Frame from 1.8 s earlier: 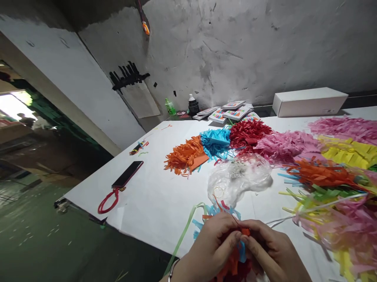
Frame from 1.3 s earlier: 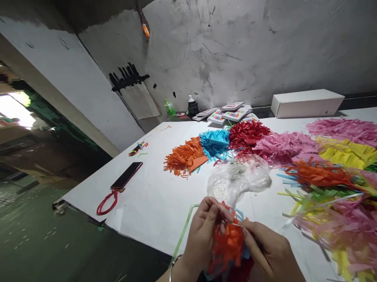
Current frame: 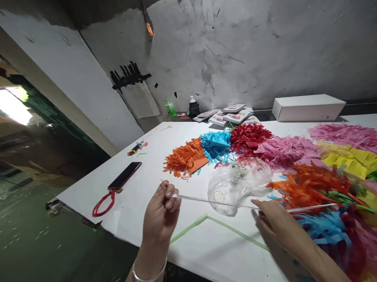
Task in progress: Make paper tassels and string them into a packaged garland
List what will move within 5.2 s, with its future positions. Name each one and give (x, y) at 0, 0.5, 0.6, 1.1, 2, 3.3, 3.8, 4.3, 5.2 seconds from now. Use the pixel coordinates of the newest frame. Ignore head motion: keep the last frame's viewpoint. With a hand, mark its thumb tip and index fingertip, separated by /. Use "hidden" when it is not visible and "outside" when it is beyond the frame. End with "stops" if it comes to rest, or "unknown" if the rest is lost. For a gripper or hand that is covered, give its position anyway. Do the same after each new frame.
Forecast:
multicolored paper tassel bunch: (318, 215) (344, 215) (345, 215) (322, 210) (322, 210) (373, 211) (357, 193) (343, 238) (323, 244)
white ribbon string: (227, 204) (217, 195) (217, 195) (211, 213) (267, 215) (267, 215) (221, 213) hidden hidden
long metal needle: (165, 186) (138, 188) (138, 188) (172, 195) (171, 185) stops
left hand: (166, 185)/(166, 184) (147, 187)/(134, 191) (147, 186)/(135, 189) (175, 194)/(175, 197) (159, 176)/(161, 178) (337, 173)/(325, 174) (298, 148)/(274, 149) (278, 177)/(260, 177) (252, 206)/(251, 214)
right hand: (262, 214)/(253, 203) (322, 191)/(316, 194) (318, 196)/(311, 196) (227, 225)/(220, 211) unknown

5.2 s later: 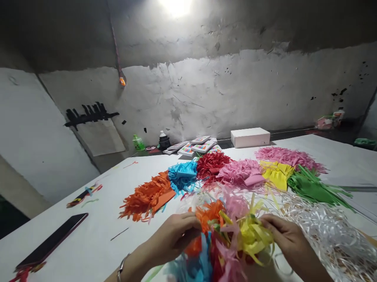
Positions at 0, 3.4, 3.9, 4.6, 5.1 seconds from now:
multicolored paper tassel bunch: (221, 235) (223, 244) (220, 243) (222, 263) (211, 249)
white ribbon string: hidden hidden hidden (271, 261) (237, 237)
left hand: (200, 228)/(200, 238) outside/(241, 280) outside/(253, 275) (228, 252)/(225, 260) (225, 230)/(226, 240)

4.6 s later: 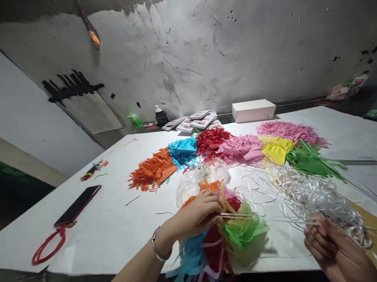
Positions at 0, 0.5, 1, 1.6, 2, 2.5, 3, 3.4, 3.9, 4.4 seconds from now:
multicolored paper tassel bunch: (219, 229) (210, 219) (218, 219) (215, 223) (215, 228) (209, 223) (186, 208) (196, 221) (214, 236) (214, 235)
white ribbon string: (259, 219) (229, 202) (228, 205) (227, 209) (228, 208) (229, 217) (248, 211) (212, 217) hidden hidden
left hand: (225, 220)/(222, 225) (222, 203)/(223, 210) (211, 219)/(219, 209) (215, 210)/(217, 212) (216, 214)/(223, 205) (208, 197)/(212, 200) (194, 194)/(198, 198) (206, 219)/(206, 222) (219, 238)/(205, 186) (229, 258)/(211, 186)
right hand: (319, 218)/(323, 235) (243, 203)/(238, 191) unknown

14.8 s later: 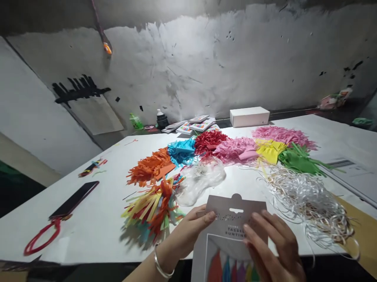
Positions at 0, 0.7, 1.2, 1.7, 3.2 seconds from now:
tassel bunting packaging card: (230, 241) (224, 236) (223, 236) (228, 237) (219, 234)
left hand: (217, 215)/(224, 209) (211, 220)/(219, 217) (213, 220)/(220, 216) (218, 220)/(228, 216) (191, 240)/(200, 241)
right hand: (253, 237)/(249, 224) (243, 225)/(236, 224) (240, 226)/(228, 220) (248, 229)/(232, 219) (238, 239)/(224, 227)

